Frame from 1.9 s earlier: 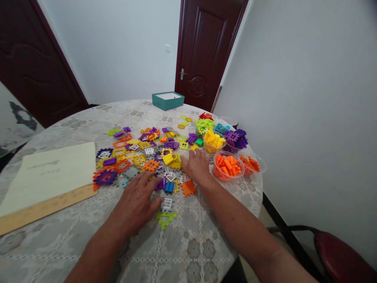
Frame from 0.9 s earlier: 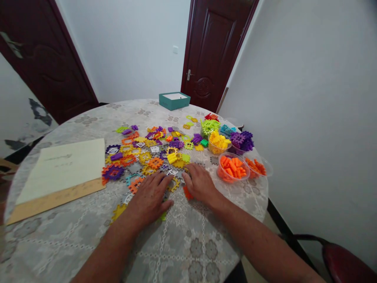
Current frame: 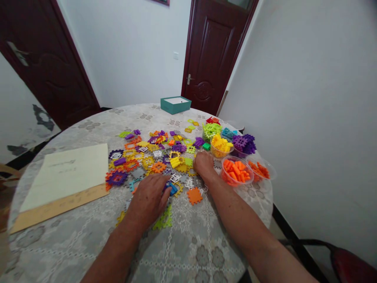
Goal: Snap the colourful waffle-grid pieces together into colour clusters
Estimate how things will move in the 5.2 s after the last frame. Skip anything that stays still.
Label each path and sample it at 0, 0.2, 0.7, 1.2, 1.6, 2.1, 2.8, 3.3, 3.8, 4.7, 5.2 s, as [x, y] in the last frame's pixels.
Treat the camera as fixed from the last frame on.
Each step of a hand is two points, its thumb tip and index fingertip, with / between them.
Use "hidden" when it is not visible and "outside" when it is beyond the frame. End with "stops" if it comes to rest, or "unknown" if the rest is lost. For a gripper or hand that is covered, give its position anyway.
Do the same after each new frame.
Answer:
yellow ridged piece: [175, 162] [175, 162] [175, 163] [175, 163] [173, 159] [153, 175] [154, 175] [170, 171] hidden hidden hidden
yellow solid square tile: hidden hidden [157, 177] [154, 177] [152, 176] [156, 180] [159, 177] [171, 175] hidden hidden hidden
left hand: [170, 188]/[171, 179] [166, 183]/[166, 172] [160, 177]/[156, 179] [154, 180]/[151, 171] [151, 178]/[150, 172] [160, 180]/[159, 171] [162, 178]/[160, 169] [168, 176]/[161, 165] [151, 170]/[148, 167] [118, 169]/[117, 164] [104, 171]/[103, 168]
right hand: [198, 159]/[198, 157] [192, 159]/[192, 160] [181, 162]/[177, 161] [178, 166]/[178, 157] [179, 166]/[178, 164] [164, 175]/[161, 174] [175, 164]/[173, 160] [172, 170]/[171, 165] [226, 132]/[227, 130] [214, 137]/[213, 135] [177, 162]/[177, 157]

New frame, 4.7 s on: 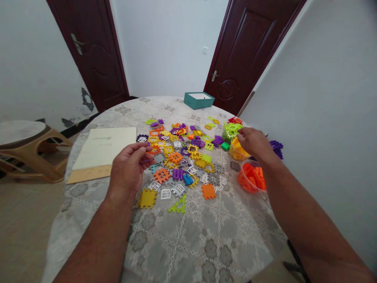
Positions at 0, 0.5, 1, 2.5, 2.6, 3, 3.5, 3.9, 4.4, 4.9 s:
yellow square frame piece: [193, 149] [192, 149] [192, 152] [181, 165] [181, 165] [227, 140] [251, 144] hidden hidden hidden
left hand: [149, 149]/[147, 145] [138, 148]/[137, 146] [141, 149]/[140, 146] [183, 166]/[180, 169] [183, 166]/[179, 170] [177, 161]/[176, 167] [177, 162]/[175, 165] [175, 162]/[175, 165] [170, 162]/[170, 161] [173, 164]/[172, 162]
right hand: [237, 136]/[237, 134] [195, 154]/[195, 151] [195, 156]/[195, 154] [188, 163]/[186, 168] [188, 164]/[186, 168] [228, 145]/[228, 143] [256, 146]/[256, 142] [247, 137]/[248, 136] [202, 171]/[202, 161] [196, 173]/[198, 164]

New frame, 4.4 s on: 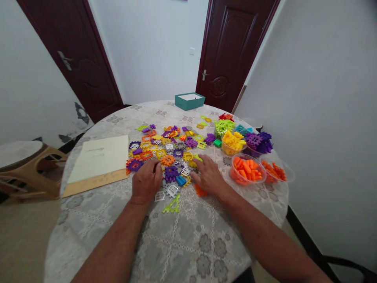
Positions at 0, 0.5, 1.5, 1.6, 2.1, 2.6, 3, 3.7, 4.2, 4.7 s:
purple waffle-grid tile: [191, 143] [191, 143] [191, 143] [191, 143] [192, 146] [192, 155] hidden hidden hidden [195, 157]
left hand: [159, 165]/[160, 164] [164, 167]/[163, 165] [120, 150]/[135, 151] [126, 150]/[139, 152] [140, 150]/[148, 154] [141, 150]/[148, 154] [142, 150]/[149, 154] [154, 153]/[154, 156] stops
right hand: [192, 171]/[193, 160] [187, 173]/[189, 164] [201, 151]/[198, 147] [200, 148]/[197, 142] [196, 150]/[195, 145] [190, 148]/[189, 148] [190, 149]/[189, 150] [186, 152]/[186, 151] [187, 152]/[186, 151] [192, 141]/[192, 138]

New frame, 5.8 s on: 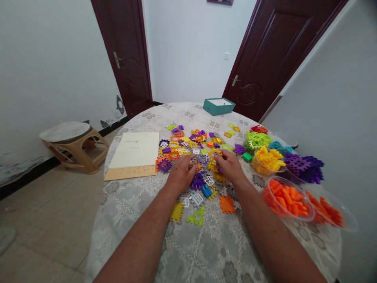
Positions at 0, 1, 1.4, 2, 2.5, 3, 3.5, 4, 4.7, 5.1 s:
stack of yellow waffle tiles: hidden [166, 154] [166, 156] [166, 158] [158, 158] [161, 158] [162, 158] [171, 159] stops
left hand: [196, 164]/[196, 156] [170, 153]/[166, 148] [162, 151]/[162, 149] [161, 151]/[161, 149] [147, 153]/[150, 151] [152, 152]/[155, 151] [155, 151]/[157, 151] [170, 151]/[168, 149] [168, 155]/[166, 149] [168, 155]/[167, 149]
right hand: [214, 155]/[215, 158] [184, 139]/[185, 135] [187, 141]/[188, 135] [185, 147]/[181, 143] [181, 152]/[181, 151] [191, 152]/[190, 152] [190, 152]/[192, 154] [175, 168]/[173, 164] [205, 138]/[208, 137] [206, 141]/[205, 140]

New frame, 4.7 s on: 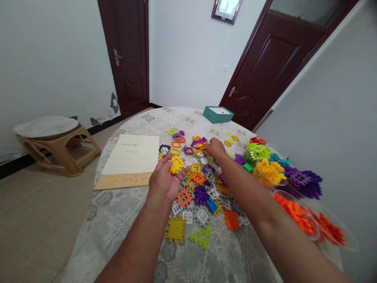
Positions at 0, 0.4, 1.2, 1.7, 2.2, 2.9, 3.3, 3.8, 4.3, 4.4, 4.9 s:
stack of yellow waffle tiles: [176, 164] [177, 166] [176, 165] [175, 165] [176, 166] [176, 166] [178, 168] [176, 166] [158, 163] stops
left hand: [173, 162]/[170, 156] [173, 163]/[171, 156] [175, 162]/[173, 156] [172, 162]/[171, 156] [173, 162]/[171, 156] [173, 162]/[171, 156] [175, 160]/[174, 158] [174, 163]/[169, 159] [154, 162]/[148, 157] stops
right hand: [207, 145]/[209, 144] [208, 148]/[207, 147] [184, 164]/[182, 161] [202, 154]/[203, 154] [194, 151]/[196, 151] [199, 151]/[197, 151] [204, 157]/[197, 152] [193, 172]/[180, 163] [177, 167]/[175, 162] [186, 167]/[184, 164] [175, 166]/[174, 160]

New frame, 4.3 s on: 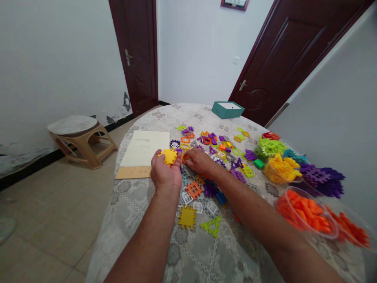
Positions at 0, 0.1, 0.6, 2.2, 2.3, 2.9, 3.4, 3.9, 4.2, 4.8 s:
stack of yellow waffle tiles: [169, 156] [169, 156] [170, 157] [205, 169] [209, 171] [211, 177] [195, 164] [196, 165] [198, 163] [200, 162]
left hand: [166, 155]/[160, 150] [166, 155]/[160, 150] [166, 153]/[161, 150] [208, 167]/[207, 157] [212, 170]/[211, 159] [216, 177]/[216, 166] [194, 158]/[193, 155] [193, 151]/[198, 153] [197, 155]/[196, 155] [200, 153]/[200, 155]
right hand: [187, 161]/[185, 157] [195, 161]/[193, 158] [184, 159]/[184, 155] [186, 154]/[181, 147] [182, 156]/[176, 149] [195, 150]/[191, 149] [201, 146]/[201, 145] [198, 172]/[193, 156] [209, 163]/[208, 153] [198, 161]/[200, 157]

